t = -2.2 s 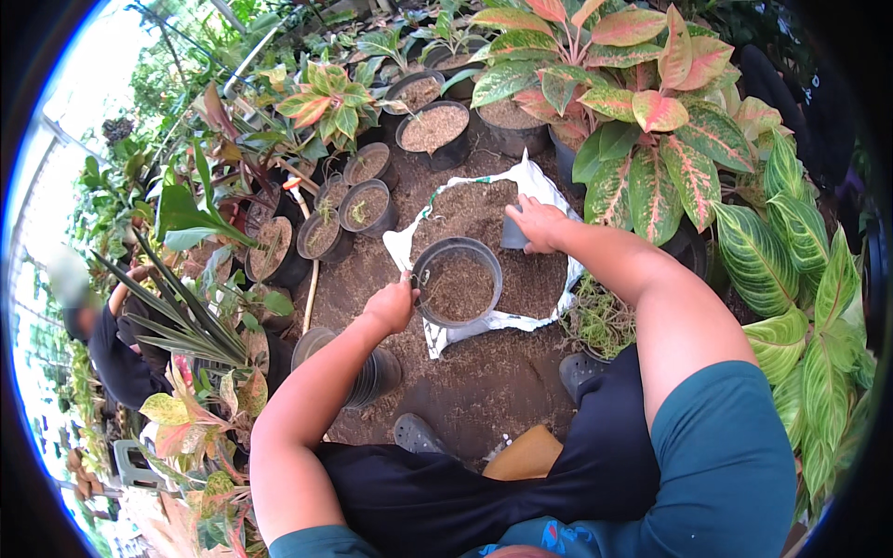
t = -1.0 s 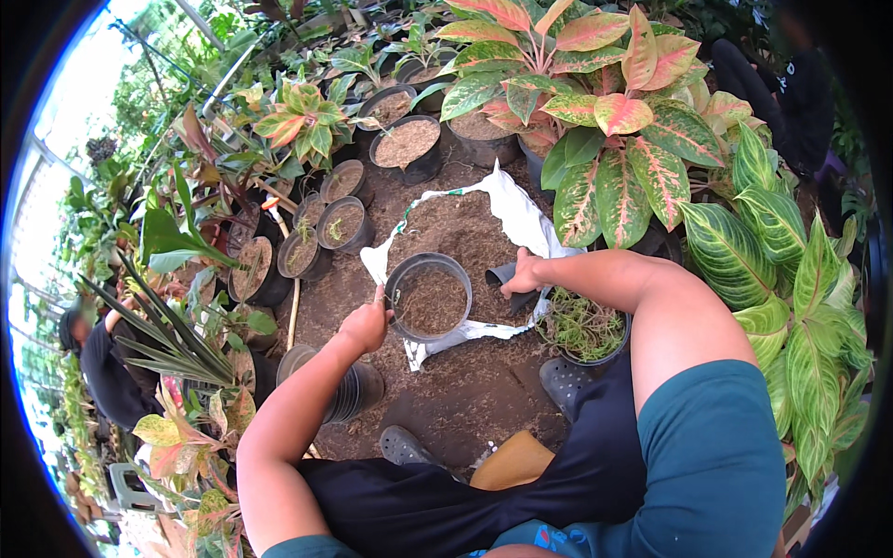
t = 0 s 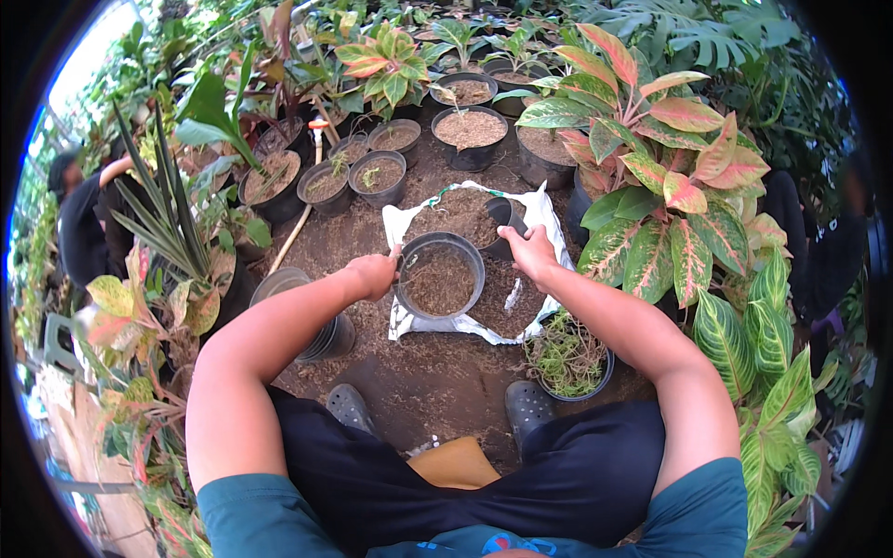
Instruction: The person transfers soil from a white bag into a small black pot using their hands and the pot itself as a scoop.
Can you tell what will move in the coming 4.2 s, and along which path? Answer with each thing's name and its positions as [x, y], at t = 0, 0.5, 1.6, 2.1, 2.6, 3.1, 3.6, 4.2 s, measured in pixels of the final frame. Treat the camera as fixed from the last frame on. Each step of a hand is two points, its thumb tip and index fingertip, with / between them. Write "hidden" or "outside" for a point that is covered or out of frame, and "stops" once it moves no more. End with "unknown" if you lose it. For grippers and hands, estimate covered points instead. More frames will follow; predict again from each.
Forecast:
small black scoop pot: [502, 226] [498, 214] [470, 224] [467, 232] [454, 251] [504, 217] [513, 254] [503, 279]
left hand: [396, 278]/[395, 243] [399, 278]/[398, 243] [401, 275]/[399, 246] [408, 272]/[401, 257] [407, 273]/[399, 254] [404, 274]/[386, 284] [400, 278]/[389, 292] [400, 279]/[387, 293]
right hand: [501, 229]/[526, 237] [503, 232]/[528, 233] [480, 254]/[503, 229] [484, 269]/[499, 235] [486, 285]/[481, 250] [506, 247]/[526, 222] [516, 277]/[529, 240] [502, 286]/[522, 268]

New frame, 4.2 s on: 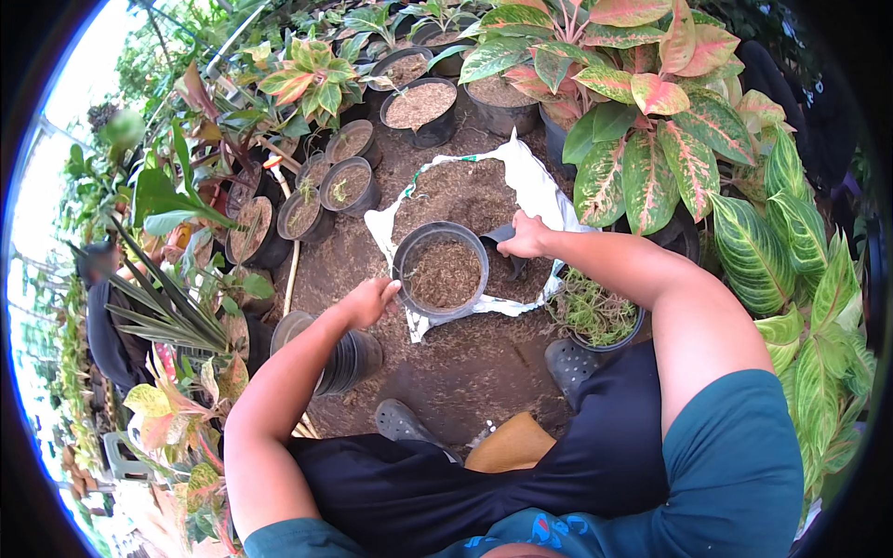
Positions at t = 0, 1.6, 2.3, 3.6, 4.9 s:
small black scoop pot: [505, 243] [447, 217] [483, 201] [521, 265] [492, 197]
left hand: [400, 282]/[394, 299] [403, 315]/[421, 277] [395, 317]/[421, 279] [390, 336]/[408, 293] [397, 334]/[414, 292]
right hand: [505, 251]/[521, 224] [473, 252]/[476, 206] [486, 219]/[512, 182] [511, 271]/[534, 238] [496, 198]/[523, 186]

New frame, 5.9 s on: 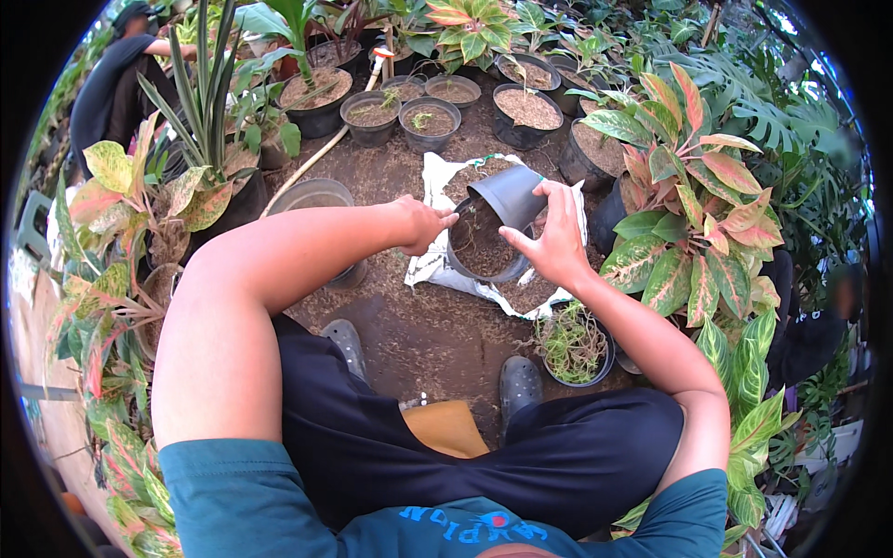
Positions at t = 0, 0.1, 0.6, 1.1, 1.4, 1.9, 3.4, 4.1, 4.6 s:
small black scoop pot: [508, 197] [507, 196] [504, 199] [556, 226] [548, 259] [543, 233] [561, 236] [546, 210] [552, 202]
left hand: [419, 245]/[456, 215] [417, 244]/[455, 215] [405, 240]/[452, 215] [400, 257]/[446, 220] [399, 263]/[444, 215] [386, 266]/[431, 215] [406, 258]/[450, 228] [413, 257]/[449, 233] [419, 249]/[448, 227]
right hand: [509, 230]/[540, 191] [507, 235]/[537, 194] [513, 242]/[538, 198] [540, 243]/[571, 218] [531, 270]/[558, 244] [520, 244]/[548, 220] [556, 237]/[569, 236] [535, 246]/[565, 204] [546, 242]/[569, 199]

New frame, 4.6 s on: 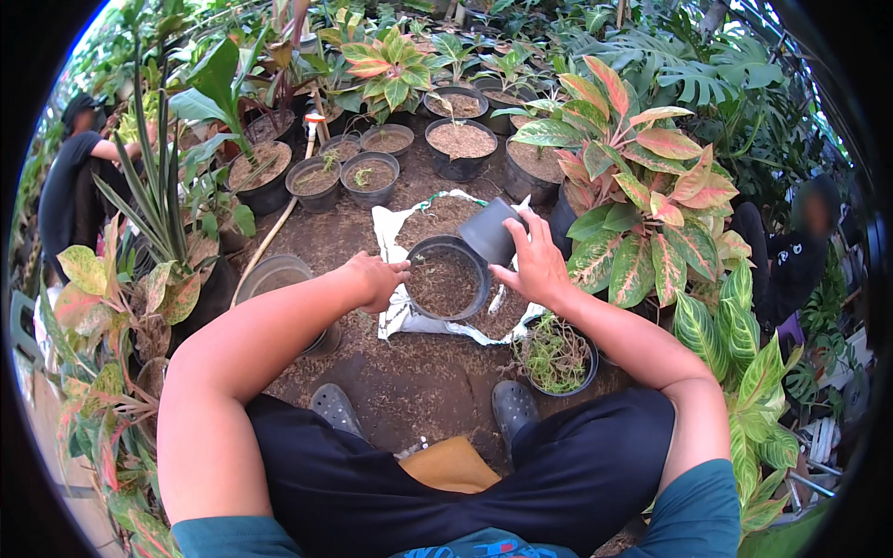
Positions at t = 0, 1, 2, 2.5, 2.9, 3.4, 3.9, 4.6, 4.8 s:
small black scoop pot: [490, 232] [509, 291] stops
black pot with soil: [445, 279] [435, 279] [433, 179] [424, 176] stops
left hand: [382, 304]/[406, 277] [358, 308]/[387, 264] [354, 261]/[382, 219] [357, 263]/[383, 224] [358, 257]/[385, 220] [367, 258]/[394, 223] [362, 263]/[389, 229] stops
right hand: [499, 268]/[510, 222] [471, 282]/[470, 288] [445, 198]/[456, 196] [433, 203]/[442, 193] [432, 206]/[438, 198] [424, 214]/[432, 191] [417, 229]/[429, 188] [413, 238]/[428, 209] [412, 238]/[428, 209]

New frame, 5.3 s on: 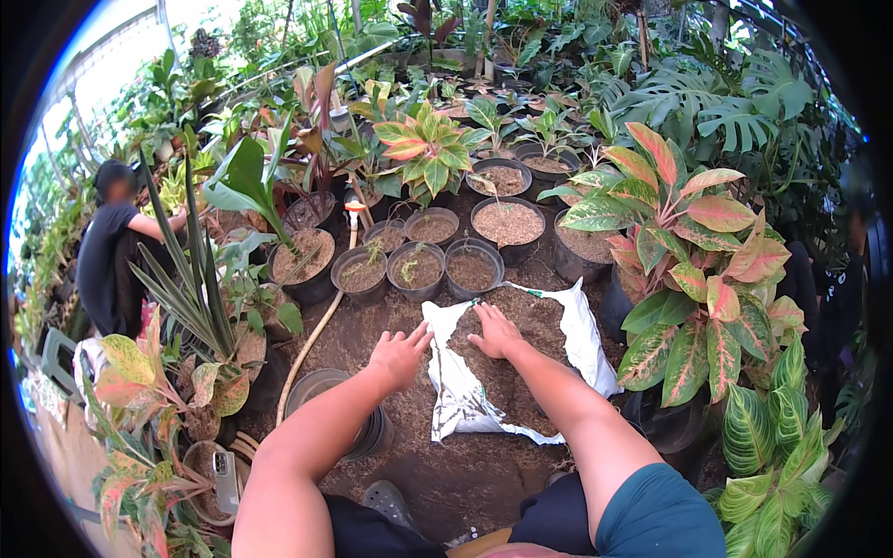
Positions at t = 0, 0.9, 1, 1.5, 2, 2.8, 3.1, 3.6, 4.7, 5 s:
small black scoop pot: [559, 384] [559, 384] [559, 384] [559, 384] [559, 384] [559, 384] [559, 384] [559, 384] [499, 327] [499, 346]
left hand: [406, 369]/[431, 330] [402, 408]/[434, 369] [408, 409]/[438, 369] [412, 411]/[450, 378] [422, 427]/[435, 415] [422, 425]/[437, 418] [424, 423]/[435, 419] [433, 428]/[442, 411] [414, 431]/[424, 413] [410, 435]/[421, 415]
right hand: [471, 337]/[479, 304] [533, 413]/[522, 386] [546, 421]/[535, 395] [564, 362]/[566, 341] [500, 431]/[511, 415] [524, 426]/[524, 423] [567, 377]/[563, 370] [558, 377]/[558, 353] [509, 352]/[502, 315] [510, 364]/[489, 340]

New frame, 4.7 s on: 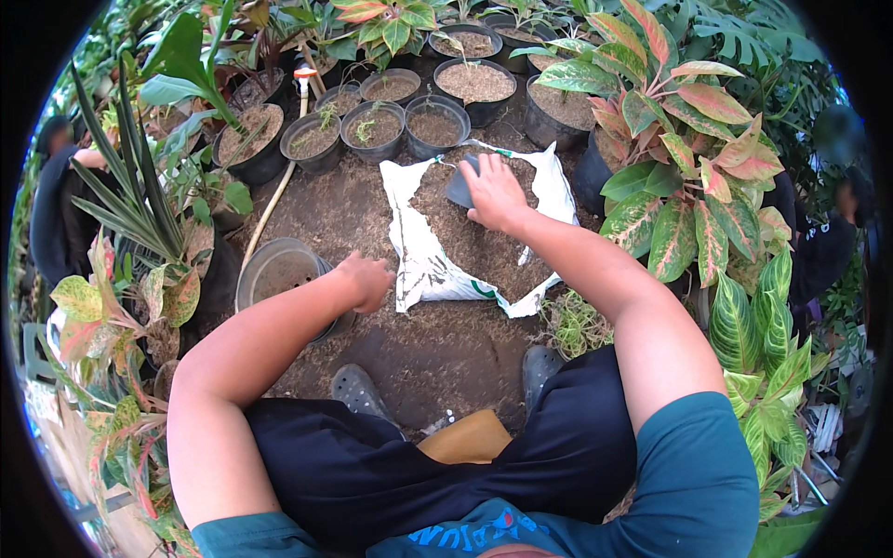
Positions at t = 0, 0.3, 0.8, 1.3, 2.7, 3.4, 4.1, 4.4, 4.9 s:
small black scoop pot: [467, 183] [467, 204] [494, 230] [502, 167] [516, 229] [524, 237] stops
empty dusty plastic pot: [283, 283] [283, 283] [283, 283] [283, 283] [283, 283] [285, 296] [290, 301] stops
left hand: [378, 304]/[387, 283] [374, 309]/[384, 285] [370, 300]/[380, 285] [383, 292]/[397, 280] [370, 290]/[386, 276] [292, 257]/[303, 241] [308, 254]/[312, 246] [327, 253]/[336, 247] [318, 256]/[327, 249]
right hand: [478, 211]/[470, 170] [479, 225]/[456, 198] [502, 251]/[480, 240] [510, 197]/[497, 156] [531, 252]/[514, 221] [473, 297]/[457, 280] [410, 316]/[365, 292] [390, 325]/[340, 295] [409, 328]/[364, 294]

